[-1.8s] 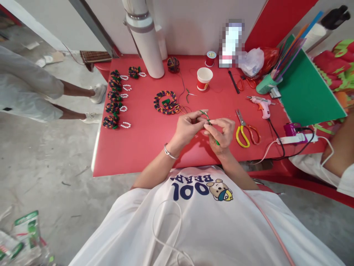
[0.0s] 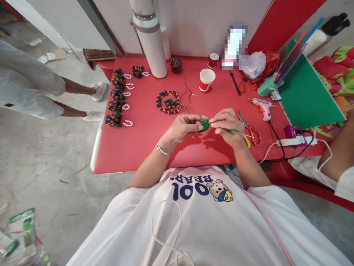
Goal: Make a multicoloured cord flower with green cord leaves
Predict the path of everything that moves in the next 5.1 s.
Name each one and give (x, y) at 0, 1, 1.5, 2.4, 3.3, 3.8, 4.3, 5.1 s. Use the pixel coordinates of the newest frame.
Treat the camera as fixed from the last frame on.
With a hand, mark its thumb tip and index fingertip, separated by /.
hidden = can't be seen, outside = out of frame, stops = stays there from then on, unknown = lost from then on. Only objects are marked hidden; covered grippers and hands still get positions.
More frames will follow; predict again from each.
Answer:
green-handled crochet hook: (230, 130) (222, 135) (232, 124) (232, 127) (220, 139) (218, 144) (234, 128) (223, 134)
right hand: (214, 133)/(208, 128) (208, 132)/(203, 128) (223, 126)/(214, 124) (214, 130)/(211, 130) (204, 137)/(202, 130) (205, 135)/(203, 131) (218, 129)/(213, 131) (210, 132)/(206, 127)

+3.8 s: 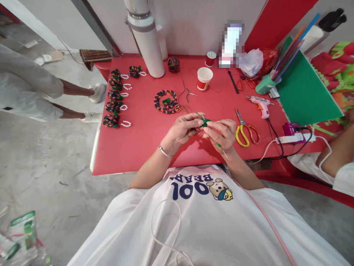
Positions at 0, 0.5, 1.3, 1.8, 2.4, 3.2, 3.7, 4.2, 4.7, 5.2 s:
green-handled crochet hook: (217, 143) (232, 126) (222, 133) (227, 132) (239, 123) (234, 128) (232, 122) (228, 130) (235, 129) (236, 127)
left hand: (204, 123)/(204, 116) (204, 126)/(203, 120) (209, 123)/(206, 114) (207, 124)/(205, 113) (208, 128)/(210, 118) (203, 128)/(206, 118) (210, 127)/(211, 117) (213, 126)/(211, 116) (215, 125)/(211, 124) (211, 121)/(207, 118)
right hand: (203, 134)/(202, 130) (216, 127)/(211, 129) (208, 131)/(204, 126) (212, 133)/(206, 127) (224, 128)/(216, 127) (216, 132)/(212, 126) (222, 126)/(215, 124) (217, 125)/(214, 122) (226, 126)/(221, 122) (228, 122)/(222, 122)

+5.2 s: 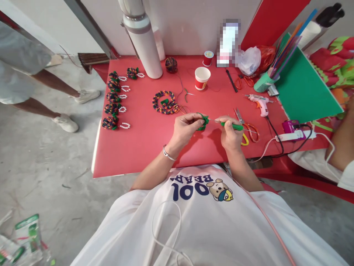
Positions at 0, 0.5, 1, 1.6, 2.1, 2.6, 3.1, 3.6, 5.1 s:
green-handled crochet hook: (235, 126) (232, 126) (223, 132) (223, 131) (229, 124) (233, 120) (224, 133) (215, 139) (218, 135)
left hand: (209, 120)/(205, 118) (209, 123)/(205, 120) (213, 126)/(209, 121) (208, 126)/(206, 115) (208, 129)/(209, 116) (204, 125)/(207, 117) (201, 125)/(202, 115) (203, 122)/(203, 113) (196, 123)/(199, 122)
right hand: (226, 121)/(220, 121) (226, 121)/(218, 122) (211, 128)/(209, 123) (208, 127)/(205, 124) (220, 125)/(214, 123) (220, 124)/(214, 124) (206, 132)/(203, 130) (201, 132)/(199, 128) (202, 134)/(201, 132)

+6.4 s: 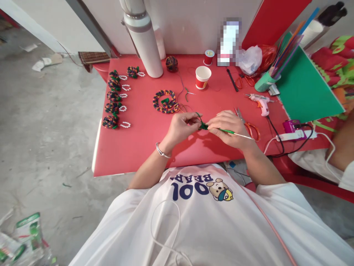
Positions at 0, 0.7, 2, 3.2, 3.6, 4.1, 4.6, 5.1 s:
green-handled crochet hook: (226, 131) (226, 127) (232, 132) (222, 133) (231, 130) (237, 120) (226, 129) (224, 134)
left hand: (200, 125)/(203, 118) (210, 121)/(209, 115) (205, 125)/(205, 114) (209, 122)/(209, 111) (204, 126)/(207, 114) (206, 131)/(209, 122) (210, 123)/(209, 112) (207, 122)/(205, 116)
right hand: (209, 131)/(206, 131) (213, 126)/(207, 124) (214, 135)/(211, 128) (209, 130)/(205, 123) (216, 132)/(212, 125) (228, 126)/(219, 127) (214, 127)/(210, 124) (210, 129)/(206, 126)

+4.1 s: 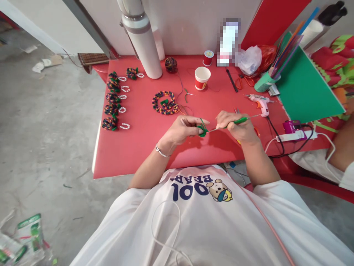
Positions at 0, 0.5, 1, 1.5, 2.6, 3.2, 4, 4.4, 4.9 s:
green-handled crochet hook: (237, 122) (225, 131) (224, 136) (224, 126) (229, 121) (235, 123) (231, 130) (219, 141) (217, 138)
green cord leaf piece: (202, 131) (206, 125) (204, 126) (205, 124) (208, 128) (206, 127) (205, 126) (203, 125) (203, 122)
left hand: (205, 133)/(208, 124) (209, 125)/(208, 114) (207, 123)/(205, 117) (205, 124)/(206, 114) (207, 128)/(208, 116) (203, 124)/(205, 115) (203, 123)/(204, 117) (200, 123)/(204, 113) (201, 121)/(204, 121)
right hand: (227, 128)/(219, 129) (214, 129)/(209, 125) (209, 131)/(205, 128) (221, 125)/(211, 123) (221, 127)/(214, 124) (223, 127)/(216, 126) (213, 132)/(209, 131) (203, 135)/(198, 131) (201, 134)/(198, 128)

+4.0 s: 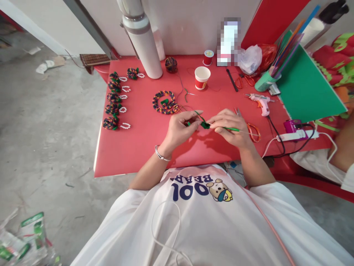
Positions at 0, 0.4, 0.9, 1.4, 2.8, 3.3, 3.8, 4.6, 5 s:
green-handled crochet hook: (230, 129) (219, 140) (216, 137) (220, 140) (227, 132) (222, 135) (232, 132) (236, 133) (238, 134)
left hand: (202, 123)/(204, 117) (200, 122)/(203, 113) (201, 121)/(204, 120) (205, 122)/(204, 109) (208, 126)/(207, 116) (213, 124)/(211, 110) (206, 125)/(207, 110) (207, 128)/(209, 113) (206, 132)/(212, 117)
right hand: (212, 131)/(208, 130) (202, 134)/(198, 131) (200, 134)/(198, 127) (204, 134)/(202, 129) (212, 133)/(207, 129) (209, 133)/(205, 126) (214, 136)/(210, 130) (217, 137)/(212, 132) (219, 139)/(214, 133)

